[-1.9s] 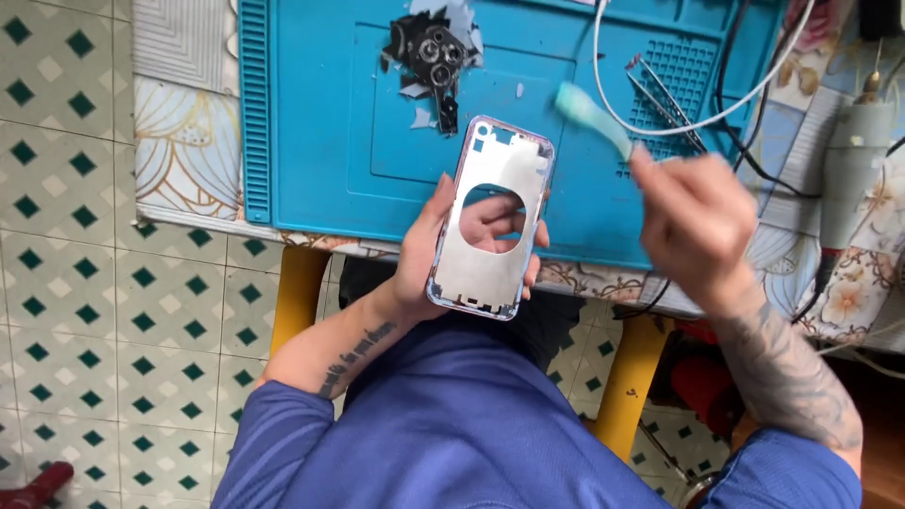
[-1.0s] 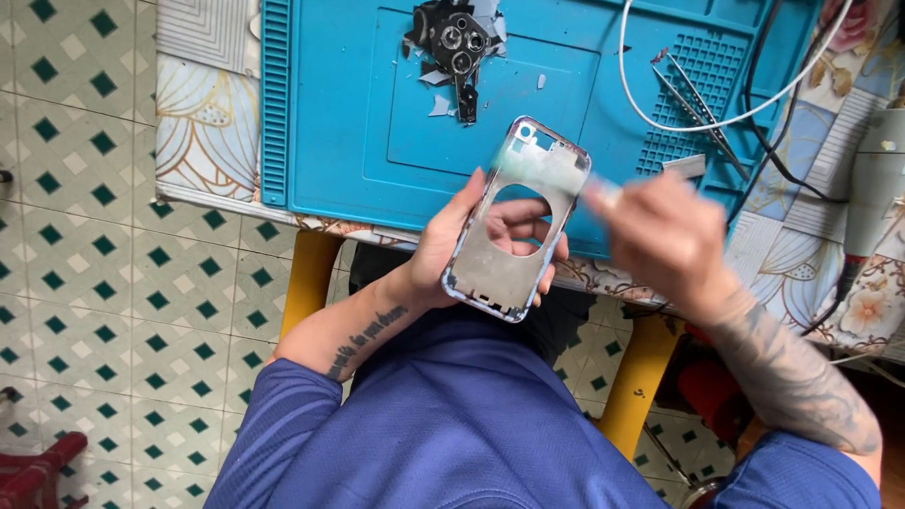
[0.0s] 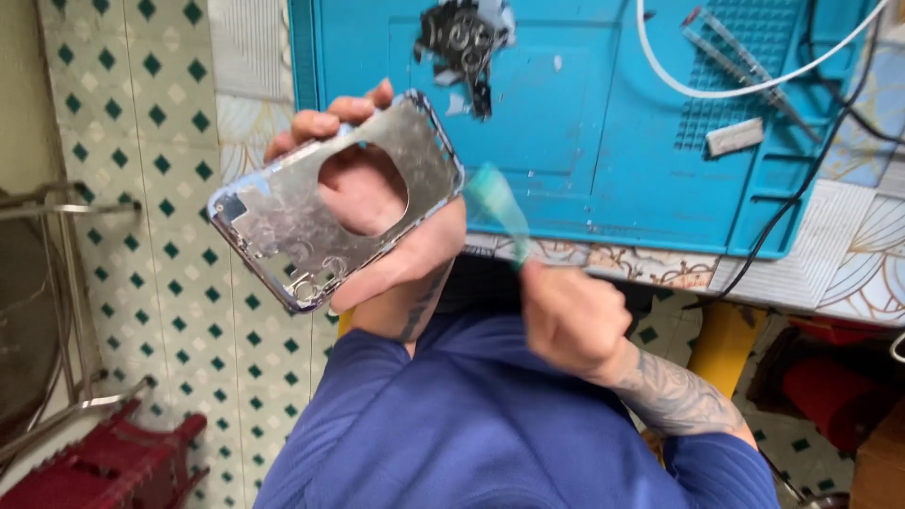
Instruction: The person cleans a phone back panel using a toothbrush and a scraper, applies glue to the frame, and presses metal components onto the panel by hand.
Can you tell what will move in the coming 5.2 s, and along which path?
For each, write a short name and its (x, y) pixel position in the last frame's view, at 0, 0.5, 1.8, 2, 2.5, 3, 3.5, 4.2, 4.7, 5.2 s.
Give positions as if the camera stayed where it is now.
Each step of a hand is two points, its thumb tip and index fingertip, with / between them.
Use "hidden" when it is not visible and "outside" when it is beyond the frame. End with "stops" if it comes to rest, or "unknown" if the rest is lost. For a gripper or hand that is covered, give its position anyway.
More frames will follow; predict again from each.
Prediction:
metal phone back frame: (337, 201) (335, 191) (438, 189) (472, 214) (480, 218) (463, 188) (483, 160) (513, 181) (633, 154) (643, 127)
green and white toothbrush: (526, 257) (522, 219) (578, 199) (641, 143) (669, 177) (772, 102) outside outside hidden hidden
metal tweezers: (749, 71) (749, 71) (749, 71) (749, 71) (749, 71) (749, 71) (751, 74) (729, 166) (694, 206) (632, 224)
left hand: (296, 184)/(290, 147) (274, 286)/(302, 107) (335, 189)/(476, 137) (381, 182)/(526, 167) (405, 154)/(537, 164) (381, 162)/(498, 124) (440, 210)/(386, 90) (534, 262)/(450, 163) (598, 258)/(545, 137) (591, 201)/(555, 142)
right hand: (533, 286)/(527, 266) (538, 247)/(519, 215) (590, 212)/(574, 206) (649, 179)/(626, 178) (669, 173)/(646, 168) unknown

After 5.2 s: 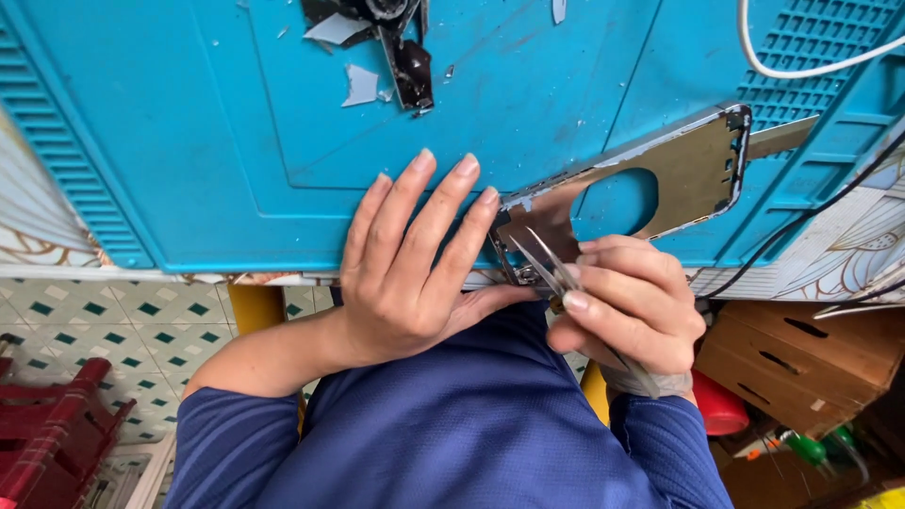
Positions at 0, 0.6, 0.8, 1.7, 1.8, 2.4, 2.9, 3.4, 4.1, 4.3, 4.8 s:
metal phone back frame: (619, 195) (629, 182) (633, 183) (635, 183) (634, 183) (632, 184) (634, 186) (636, 185) (629, 185) (632, 186) (634, 194)
metal tweezers: (587, 307) (587, 286) (583, 280) (574, 286) (573, 284) (556, 284) (556, 273) (605, 287) (564, 297) stops
left hand: (542, 290)/(494, 196) (546, 272)/(501, 196) (546, 272)/(502, 197) (536, 278)/(503, 200) (533, 279)/(504, 199) (531, 282)/(503, 201) (532, 279)/(506, 201) (542, 273)/(512, 196) (530, 268)/(507, 199) (531, 273)/(507, 199) (533, 276)/(506, 208)
right hand: (562, 348)/(570, 301) (566, 314)/(583, 287) (560, 304)/(579, 276) (557, 299)/(565, 280) (553, 299)/(563, 278) (541, 302)/(556, 285) (546, 298)/(558, 282) (591, 292)/(606, 303) (541, 316)/(545, 299) stops

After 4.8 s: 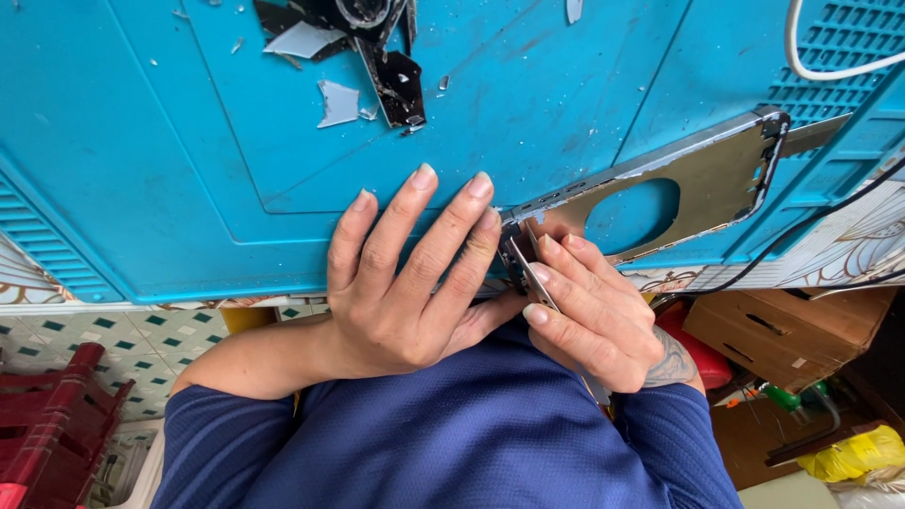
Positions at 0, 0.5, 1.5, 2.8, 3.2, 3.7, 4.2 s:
metal tweezers: (556, 312) (544, 309) (550, 312) (543, 307) (545, 310) (537, 313) (544, 308)
left hand: (528, 296)/(496, 215) (522, 294)/(495, 214) (525, 315)/(492, 219) (516, 308)/(490, 223) (520, 308)/(489, 222) (514, 309)/(487, 222) (507, 299)/(486, 220)
right hand: (530, 325)/(534, 308) (525, 317)/(527, 301) (521, 299)/(530, 301) (511, 317)/(520, 302) (514, 317)/(520, 303) (507, 326)/(511, 307) (513, 321)/(514, 304)

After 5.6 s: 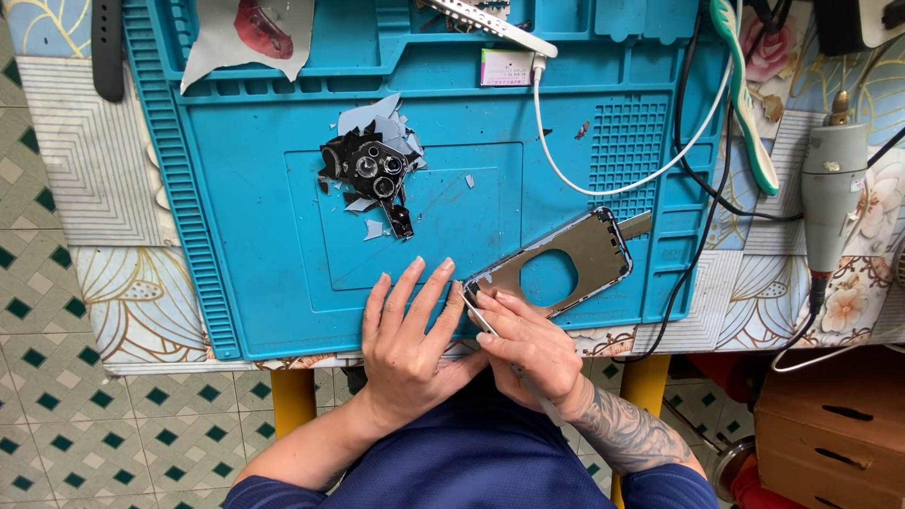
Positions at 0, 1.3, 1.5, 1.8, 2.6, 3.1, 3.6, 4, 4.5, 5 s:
metal phone back frame: (549, 271) (551, 270) (553, 268) (552, 268) (550, 259) (544, 253) (545, 253) (547, 256) (546, 254) (525, 314)
metal tweezers: (512, 363) (519, 341) (523, 338) (531, 336) (524, 330) (518, 327) (511, 330) (511, 329) (514, 331) (616, 407)
left hand: (498, 338)/(462, 290) (504, 339)/(468, 280) (504, 339)/(469, 280) (508, 335)/(470, 276) (503, 325)/(475, 267) (499, 321)/(465, 267) (496, 320)/(465, 267) (498, 320)/(465, 269) (501, 323)/(466, 268) (509, 385)/(447, 315)
right hand: (489, 342)/(482, 340) (510, 331)/(504, 334) (510, 331)/(505, 333) (515, 327)/(512, 332) (510, 333)/(511, 330) (506, 332)/(501, 327) (499, 336)/(493, 331) (501, 330)/(494, 328) (501, 329)/(495, 333) (578, 360)/(588, 364)

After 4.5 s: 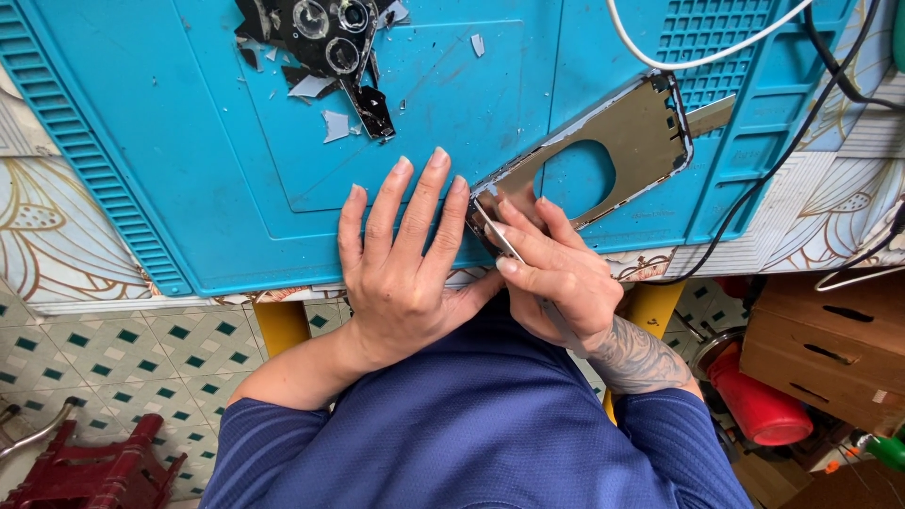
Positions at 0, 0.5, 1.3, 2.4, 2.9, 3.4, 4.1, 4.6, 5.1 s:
metal phone back frame: (578, 167) (547, 260) (478, 211) (341, 333) (346, 301) (391, 335) (436, 326) (424, 312) (425, 330)
green and white toothbrush: outside outside outside hidden hidden hidden (691, 179) (703, 203) (715, 227)
metal tweezers: (529, 277) (689, 439) (826, 429) (534, 436) stops
left hand: (511, 261)/(465, 185) (519, 342)/(438, 265) (508, 275)/(499, 173) (101, 364)/(325, 200) (139, 310)/(337, 170) (198, 300)/(403, 220) (265, 254)/(433, 185) (259, 234)/(404, 165) (250, 257)/(410, 181)
right hand: (509, 264)/(502, 271) (606, 304)/(619, 311) (672, 243)/(676, 236) unknown

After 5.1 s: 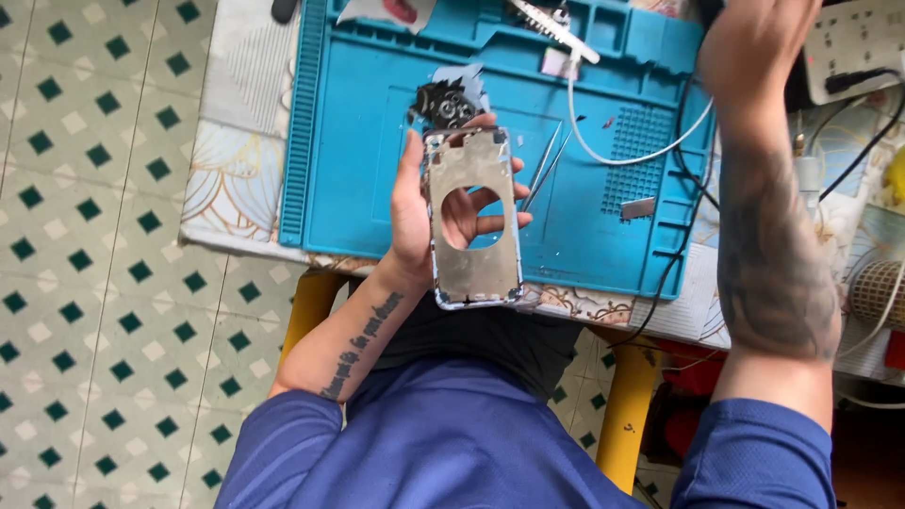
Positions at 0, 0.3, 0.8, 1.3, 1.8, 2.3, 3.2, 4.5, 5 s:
metal phone back frame: (474, 218) (482, 227) (489, 241) (477, 231) (481, 221) (465, 214) (457, 210) (435, 239) (473, 245)
green and white toothbrush: (616, 138) (620, 144) (618, 136) (601, 193) (589, 199) (585, 241) (580, 271) (508, 345) (477, 325)
left hand: (412, 133)/(491, 120) (433, 135)/(514, 130) (439, 147)/(519, 137) (429, 150)/(507, 135) (438, 141)/(498, 133) (414, 136)/(481, 129) (394, 143)/(468, 133) (291, 261)/(357, 173) (371, 278)/(389, 212)

